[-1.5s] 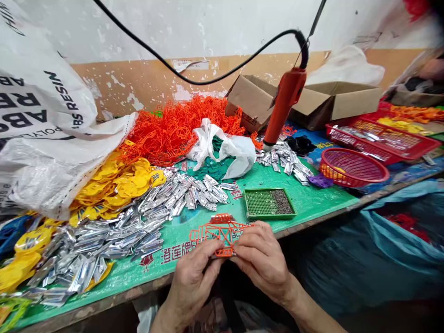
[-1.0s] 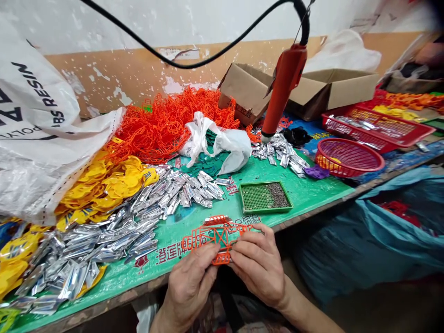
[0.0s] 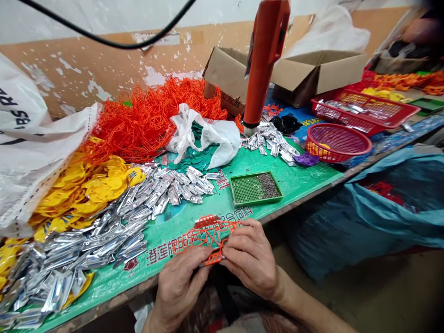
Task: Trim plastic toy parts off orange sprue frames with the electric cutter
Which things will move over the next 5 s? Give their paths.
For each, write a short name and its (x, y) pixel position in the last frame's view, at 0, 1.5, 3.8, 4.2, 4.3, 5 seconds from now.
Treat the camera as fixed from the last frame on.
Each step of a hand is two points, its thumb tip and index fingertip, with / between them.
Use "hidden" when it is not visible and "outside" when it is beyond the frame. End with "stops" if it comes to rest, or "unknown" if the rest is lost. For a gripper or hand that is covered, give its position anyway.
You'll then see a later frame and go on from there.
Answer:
orange electric screwdriver: (264, 63) (264, 63) (264, 63) (259, 71) (264, 88) (258, 133)
orange toy car frame with silver trim: (210, 239) (215, 239) hidden (209, 224) stops
left hand: (206, 262)/(213, 256) (200, 266)/(209, 266) unknown
right hand: (224, 256)/(224, 256) (229, 254)/(223, 254) (262, 82)/(262, 72) (238, 106)/(242, 96) (238, 123)/(241, 112) (232, 161)/(239, 161)

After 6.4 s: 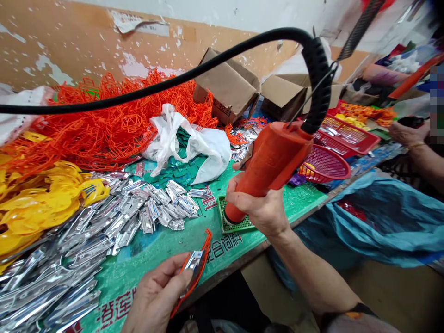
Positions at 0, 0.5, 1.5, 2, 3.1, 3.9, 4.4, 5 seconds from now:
orange electric screwdriver: (267, 168) (267, 170) hidden hidden (310, 194) (297, 169) hidden hidden
orange toy car frame with silver trim: (196, 266) (195, 266) (205, 270) (204, 278) (205, 279) (189, 268) (192, 283) (195, 295)
left hand: (196, 264)/(199, 259) (198, 265)/(198, 257) (213, 268)/(218, 271) (210, 274)/(216, 277) (212, 276)/(216, 273) (191, 268)/(193, 234) (200, 269)/(206, 258) (184, 257)/(190, 262)
right hand: (226, 193)/(232, 185) (227, 194)/(235, 195) (242, 223)/(247, 227) (220, 251)/(224, 246) (214, 245)/(225, 251) (219, 224)/(222, 183) (228, 237)/(233, 195) (226, 253)/(235, 193)

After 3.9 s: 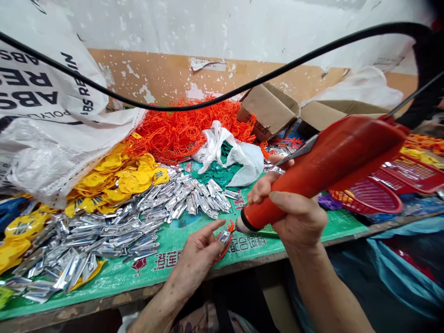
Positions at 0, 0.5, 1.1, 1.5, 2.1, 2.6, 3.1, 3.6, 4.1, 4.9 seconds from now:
orange electric screwdriver: (323, 166) (327, 172) (335, 176) (331, 180) (326, 179) (325, 180) (325, 179) (377, 176) (348, 179) (353, 188)
orange toy car frame with silver trim: (224, 242) (227, 252) (227, 263) (233, 262) (234, 261) (233, 264) (234, 262) (221, 233) (214, 231) (225, 252)
left hand: (228, 241)/(227, 220) (235, 242)/(237, 240) (222, 233)/(224, 239) (223, 232)/(219, 249) (220, 226)/(227, 241) (225, 231)/(223, 248) (222, 227)/(227, 245) (224, 247)/(223, 233) (214, 250)/(223, 247) (221, 259)/(224, 256)
right hand: (269, 195)/(273, 173) (275, 201)/(281, 179) (277, 202)/(284, 175) (272, 206)/(282, 181) (274, 205)/(283, 182) (277, 207)/(284, 184) (276, 205)/(284, 181) (319, 194)/(326, 180) (288, 207)/(297, 179) (293, 222)/(301, 202)

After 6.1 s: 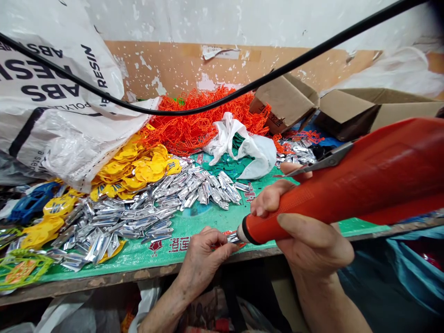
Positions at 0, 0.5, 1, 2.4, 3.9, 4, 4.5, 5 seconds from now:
orange electric screwdriver: (350, 183) (355, 191) (361, 201) (309, 108) (341, 107) stops
orange toy car frame with silver trim: (232, 240) (231, 239) (230, 239) (189, 239) (213, 266) (213, 262) (213, 232) (211, 230)
yellow toy car hood: hidden hidden hidden hidden (202, 239) (210, 238) (221, 220) (242, 226)
left hand: (234, 245)/(229, 255) (236, 245)/(232, 257) (237, 244)/(237, 254) (168, 235)/(176, 241) (216, 251)/(216, 227) (217, 264)/(219, 235) (213, 251)/(222, 215) (223, 247)/(239, 222)
right hand: (277, 213)/(288, 179) (275, 218)/(281, 182) (266, 227)/(270, 215) (242, 175)/(275, 144) (213, 232)/(199, 233) (213, 231)/(198, 225) (216, 241)/(219, 207) (249, 258)/(242, 206)

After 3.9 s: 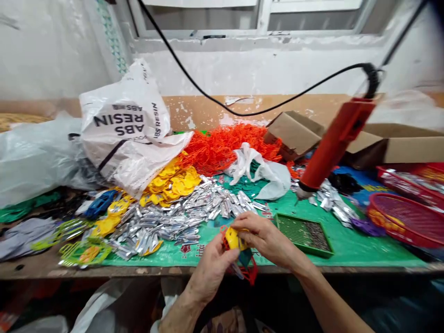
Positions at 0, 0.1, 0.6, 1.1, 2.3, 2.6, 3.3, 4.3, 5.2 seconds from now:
orange toy car frame with silver trim: (242, 259) (242, 256) (241, 234) (239, 232) (243, 233) (248, 239) (241, 257) (241, 269) (249, 272)
yellow toy car hood: (232, 238) (239, 238) (247, 225) (265, 232) (259, 232) (249, 229) (246, 227) (245, 238) (250, 239)
left hand: (245, 247)/(244, 229) (246, 258)/(247, 235) (241, 251)/(248, 220) (249, 250)/(263, 226) (251, 251)/(262, 234) (254, 242)/(261, 244) (242, 221)/(245, 237) (248, 235)/(247, 248) (258, 242)/(256, 248)
right hand: (241, 233)/(230, 232) (241, 232)/(229, 227) (245, 240)/(245, 216) (272, 255)/(264, 216) (256, 252)/(258, 218) (255, 235)/(250, 215) (248, 231)/(242, 219) (246, 244)/(241, 236) (301, 210)/(301, 202)

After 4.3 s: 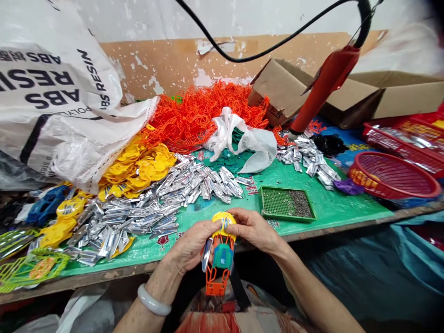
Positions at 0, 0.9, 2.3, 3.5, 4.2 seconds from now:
orange electric screwdriver: (324, 88) (324, 88) (354, 147) (348, 155) (370, 145)
orange toy car frame with silver trim: (219, 259) (228, 263) (256, 254) (258, 257) (261, 256)
yellow toy car hood: (223, 224) (229, 225) (255, 222) (258, 226) (261, 223)
left hand: (226, 222)/(226, 234) (237, 228)/(236, 233) (261, 228)/(262, 237) (266, 231)/(262, 241) (268, 228)/(266, 237)
right hand: (225, 230)/(221, 221) (285, 187)/(285, 177) (310, 165)/(315, 166) (307, 169)/(315, 169) (321, 158)/(323, 161)

